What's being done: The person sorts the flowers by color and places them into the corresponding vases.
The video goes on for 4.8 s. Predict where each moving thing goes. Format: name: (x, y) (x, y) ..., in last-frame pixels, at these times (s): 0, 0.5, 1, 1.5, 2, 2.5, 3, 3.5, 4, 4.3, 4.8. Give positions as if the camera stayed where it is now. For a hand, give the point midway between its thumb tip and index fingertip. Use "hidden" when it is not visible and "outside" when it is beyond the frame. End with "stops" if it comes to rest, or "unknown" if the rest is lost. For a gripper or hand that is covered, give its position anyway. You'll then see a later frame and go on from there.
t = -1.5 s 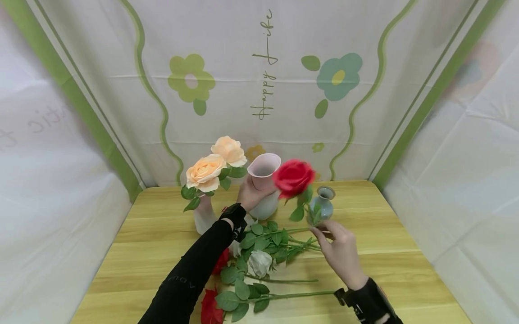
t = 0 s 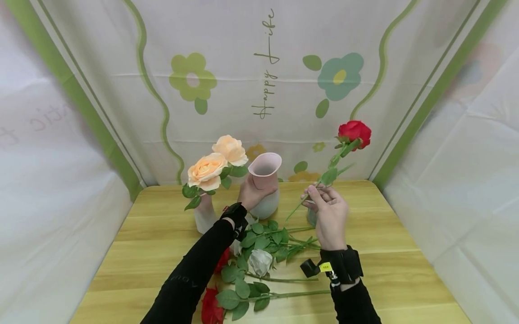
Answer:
red rose with short stem: (354, 135) (379, 143) (397, 155) (382, 155) (313, 122) (271, 115) (246, 165) (259, 160) stops
right hand: (312, 188) (309, 175) (309, 167) (299, 162) (271, 165) (267, 167) (273, 166) (278, 183) (279, 202) (277, 220) (276, 268)

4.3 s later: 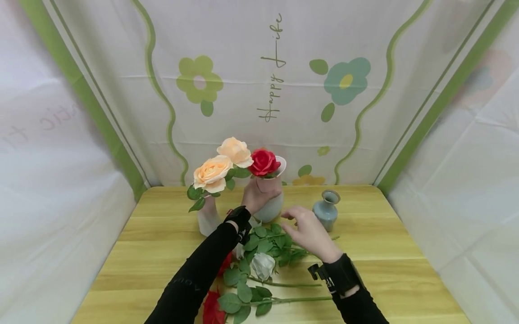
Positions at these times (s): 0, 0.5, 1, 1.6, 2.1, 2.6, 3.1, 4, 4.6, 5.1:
red rose with long leafy stem: (213, 310) (213, 310) (213, 310) (213, 310) (212, 311) (210, 314) (215, 313) (235, 308) (244, 296) (241, 298)
right hand: (281, 224) (279, 272) (285, 294) (283, 305) (283, 301) (277, 300) (282, 294) (307, 278) (312, 265) (312, 262)

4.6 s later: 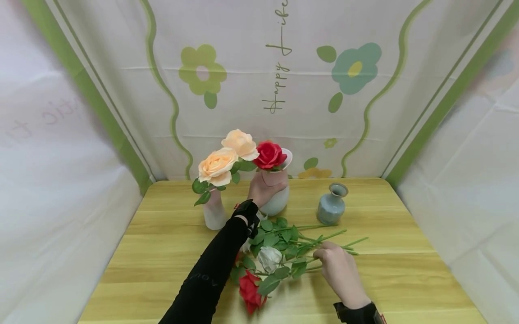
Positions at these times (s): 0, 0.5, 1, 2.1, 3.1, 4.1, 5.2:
red rose with long leafy stem: (251, 292) (249, 293) (257, 279) (376, 162) (431, 149) (477, 166) (399, 139)
right hand: (321, 260) (320, 257) (330, 237) (328, 224) (340, 197) (356, 170) (308, 158)

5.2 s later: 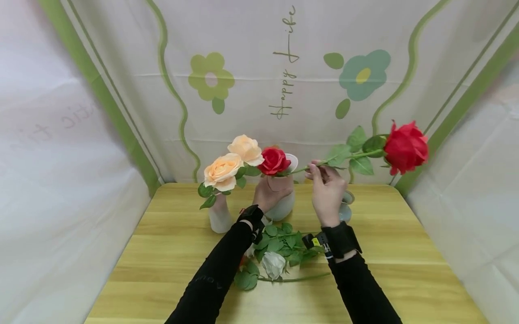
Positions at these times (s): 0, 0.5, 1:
red rose with long leafy stem: (405, 148) (333, 113) (307, 104)
right hand: (312, 164) (289, 161) (284, 159)

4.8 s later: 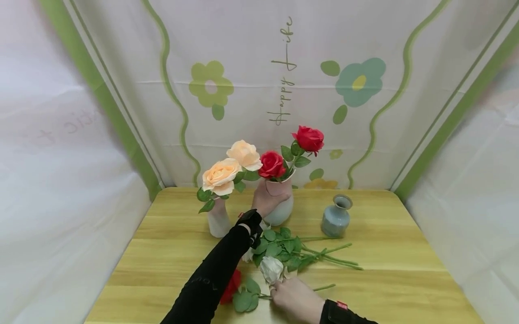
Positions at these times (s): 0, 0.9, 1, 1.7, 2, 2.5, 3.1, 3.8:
red rose with large open bloom: (232, 285) (235, 295) (234, 304) (245, 299) (247, 289) (245, 273) (324, 208) (414, 184)
right hand: (283, 302) (290, 289) (289, 290) (302, 279) (307, 271) (301, 262) (312, 237) (330, 211)

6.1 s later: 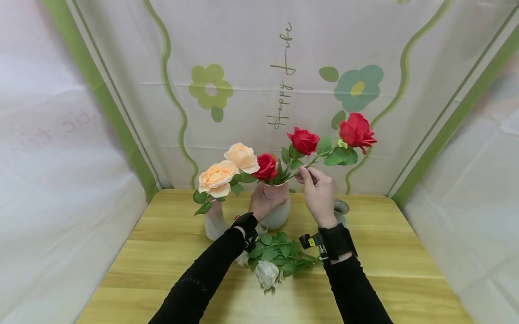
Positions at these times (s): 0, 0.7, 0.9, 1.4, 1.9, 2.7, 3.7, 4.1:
red rose with large open bloom: (357, 132) (310, 128) (305, 138) (281, 178) (284, 182) (288, 189) stops
left hand: (279, 187) (281, 191) (280, 189) (281, 188) (277, 187) (279, 184) (282, 212) (310, 225)
right hand: (299, 170) (285, 179) (279, 181) (278, 178) unknown

